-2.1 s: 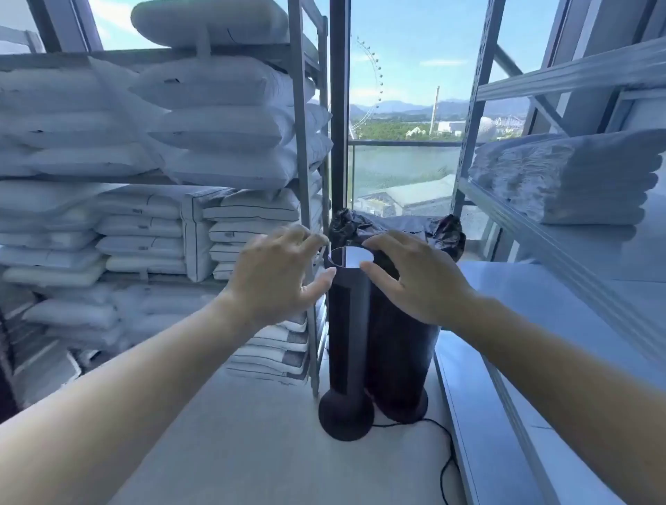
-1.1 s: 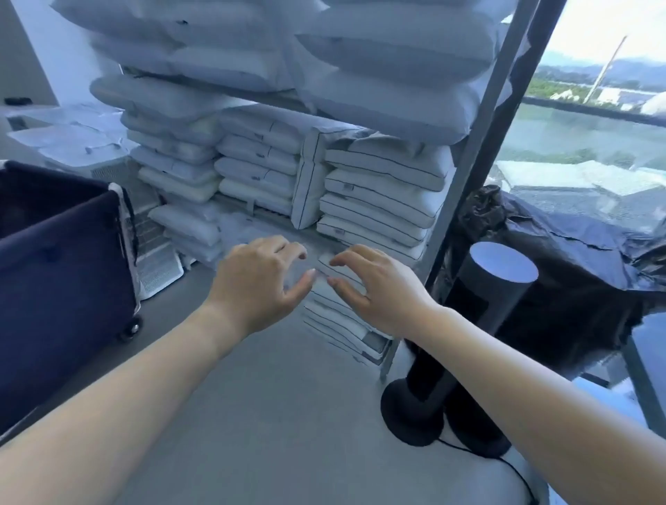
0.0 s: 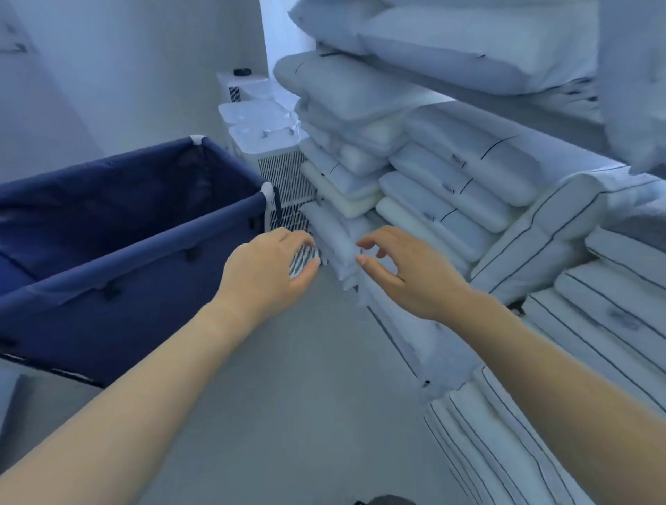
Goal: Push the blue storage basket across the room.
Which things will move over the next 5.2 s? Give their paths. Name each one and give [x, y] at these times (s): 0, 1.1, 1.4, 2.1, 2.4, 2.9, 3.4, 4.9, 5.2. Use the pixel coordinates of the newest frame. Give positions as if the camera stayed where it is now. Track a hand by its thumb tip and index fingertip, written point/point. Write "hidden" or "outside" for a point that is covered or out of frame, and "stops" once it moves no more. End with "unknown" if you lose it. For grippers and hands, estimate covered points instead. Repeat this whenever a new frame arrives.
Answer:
blue fabric laundry cart: [125, 255] [125, 255] [125, 255] [130, 248] [123, 253] [120, 252] [121, 256] [110, 252] [111, 254]
left hand: [317, 254]/[311, 238] [213, 189]/[209, 183] [201, 192]/[197, 189] [227, 201]/[224, 197] [233, 213]/[228, 207] [228, 216]/[227, 207] [220, 225]/[220, 217] [227, 230]/[225, 228] [225, 229]/[224, 225]
right hand: [359, 254]/[355, 244] [227, 179]/[229, 178] [217, 181]/[221, 183] [240, 198]/[236, 195] [247, 207]/[240, 203] [245, 209]/[240, 205] [240, 216]/[234, 211] [251, 225]/[239, 221] [250, 223]/[240, 221]

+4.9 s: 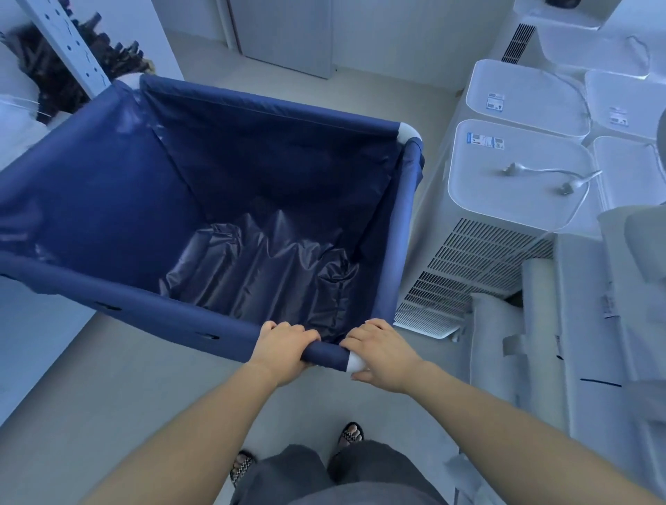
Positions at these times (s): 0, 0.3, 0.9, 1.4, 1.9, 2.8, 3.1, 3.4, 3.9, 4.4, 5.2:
blue fabric laundry cart: [229, 213] [228, 219] [201, 231] [177, 235] [198, 238] [209, 235] [211, 235] [215, 247] [194, 278] [202, 305] [239, 310]
left hand: [312, 352]/[315, 339] [308, 351]/[316, 335] [253, 397]/[267, 377] [261, 407]/[273, 367] [327, 396]/[319, 354] [337, 391]/[314, 371] [336, 389]/[317, 373] [320, 418]/[301, 398] outside/[215, 465] outside outside
right hand: [349, 374]/[341, 344] [351, 370]/[341, 346] [293, 427]/[290, 391] [318, 413]/[304, 370] [367, 362]/[339, 330] [363, 351]/[335, 327] [365, 359]/[336, 330] [354, 372]/[325, 350] [291, 436]/[259, 404] [278, 499]/[273, 451] [307, 499]/[302, 471]

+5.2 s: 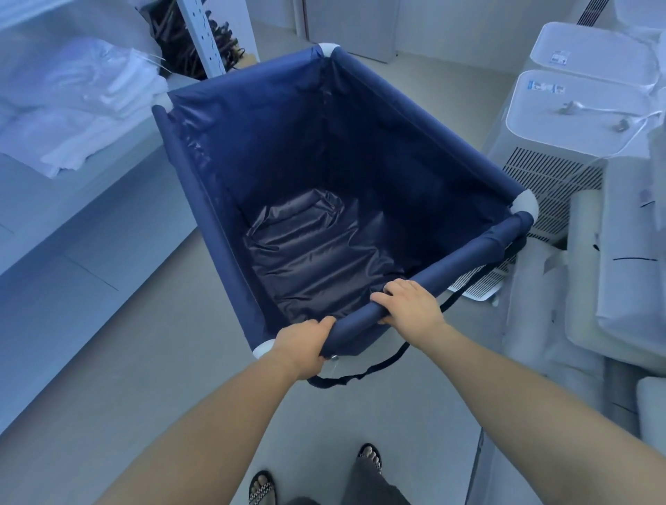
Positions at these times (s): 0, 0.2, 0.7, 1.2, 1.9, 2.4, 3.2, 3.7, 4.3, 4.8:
blue fabric laundry cart: [328, 193] [321, 201] [285, 233] [304, 238] [290, 273] [218, 338] [217, 336] [255, 283] [256, 233] [252, 183]
left hand: [320, 352]/[330, 323] [284, 360]/[301, 329] [189, 379]/[222, 351] [248, 386]/[248, 356] [228, 424]/[226, 400] [118, 497]/[129, 461] outside/[154, 473] [172, 441]/[166, 417] [193, 360]/[191, 354] [214, 284]/[210, 294]
right hand: [376, 312]/[372, 296] [351, 325]/[349, 309] [285, 361]/[294, 338] [296, 383]/[301, 356] [295, 421]/[301, 398] outside/[204, 480] outside/[236, 487] [228, 459]/[254, 436] [266, 353]/[280, 372] [283, 281]/[293, 298]

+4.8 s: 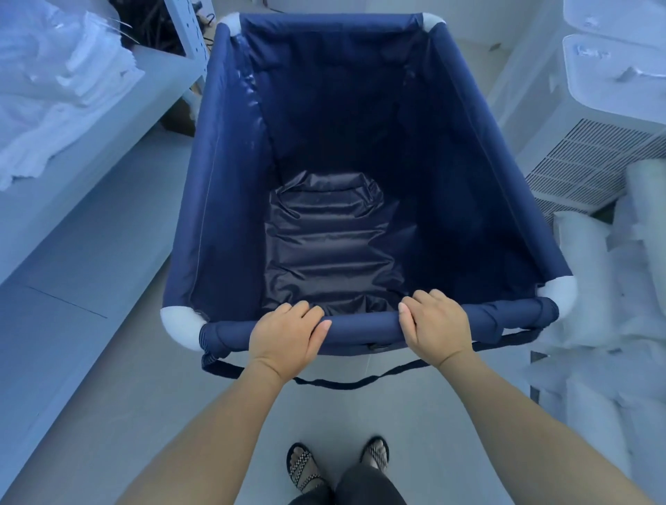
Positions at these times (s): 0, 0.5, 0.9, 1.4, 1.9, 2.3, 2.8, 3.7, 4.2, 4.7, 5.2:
blue fabric laundry cart: [349, 182] [351, 118] [350, 77] [338, 40] [341, 17] outside outside outside outside outside outside
left hand: [322, 316]/[309, 326] [315, 227]/[306, 245] [317, 174]/[306, 190] [312, 132]/[300, 147] [307, 92]/[296, 107] [308, 75]/[296, 89] [314, 53]/[302, 62] [317, 14]/[310, 25] [324, 6]/[323, 2] outside outside
right hand: [406, 300]/[414, 318] [381, 225]/[395, 242] [372, 171]/[385, 190] [362, 128]/[375, 145] [355, 96]/[366, 113] [352, 78]/[363, 95] [351, 54]/[361, 71] [358, 29]/[365, 39] [362, 9]/[370, 19] outside/[377, 2] outside

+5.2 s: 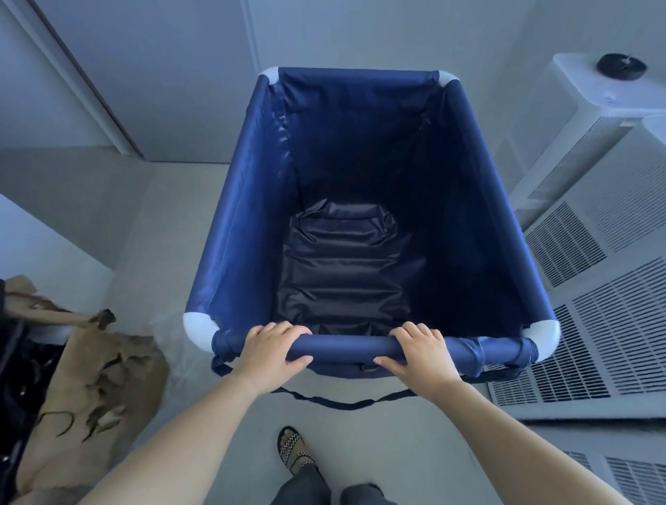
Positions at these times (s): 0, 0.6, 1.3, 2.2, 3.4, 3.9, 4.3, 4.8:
blue fabric laundry cart: [364, 217] [359, 182] [371, 163] [367, 141] [352, 138] [349, 143] [330, 156] [333, 182]
left hand: [312, 352]/[310, 331] [305, 297]/[307, 282] [310, 268]/[312, 254] [300, 228]/[310, 226] [287, 225]/[291, 214] [287, 228]/[291, 222] [260, 237]/[265, 233] [233, 244]/[244, 237]
right hand: [375, 354]/[389, 335] [367, 304]/[383, 290] [370, 275]/[379, 262] [381, 244]/[383, 232] [346, 243]/[358, 232] [344, 243]/[357, 235] [313, 262]/[330, 254] [269, 285]/[287, 281]

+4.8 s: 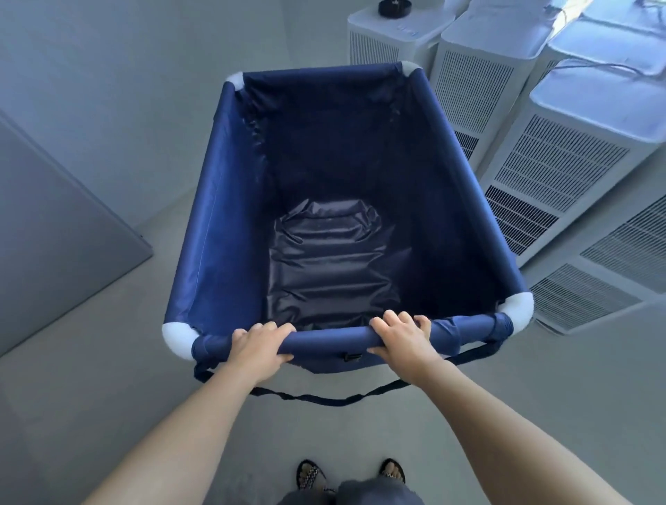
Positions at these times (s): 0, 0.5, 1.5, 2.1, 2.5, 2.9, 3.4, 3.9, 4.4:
blue fabric laundry cart: [338, 213] [344, 231] [326, 200] [325, 184] [326, 188] [325, 202] [334, 217] [315, 223] [321, 226]
left hand: [293, 345]/[292, 329] [293, 372]/[291, 357] [289, 330]/[295, 313] [275, 301]/[291, 289] [268, 301]/[287, 291] [257, 310]/[276, 301] [237, 316]/[258, 314] [226, 327]/[246, 324] [228, 330]/[250, 326]
right hand: [367, 344]/[372, 327] [373, 371]/[384, 351] [363, 325]/[377, 307] [355, 304]/[367, 291] [347, 308]/[362, 295] [333, 326]/[352, 316] [309, 352]/[331, 343] [305, 366]/[328, 356] [308, 366]/[328, 355]

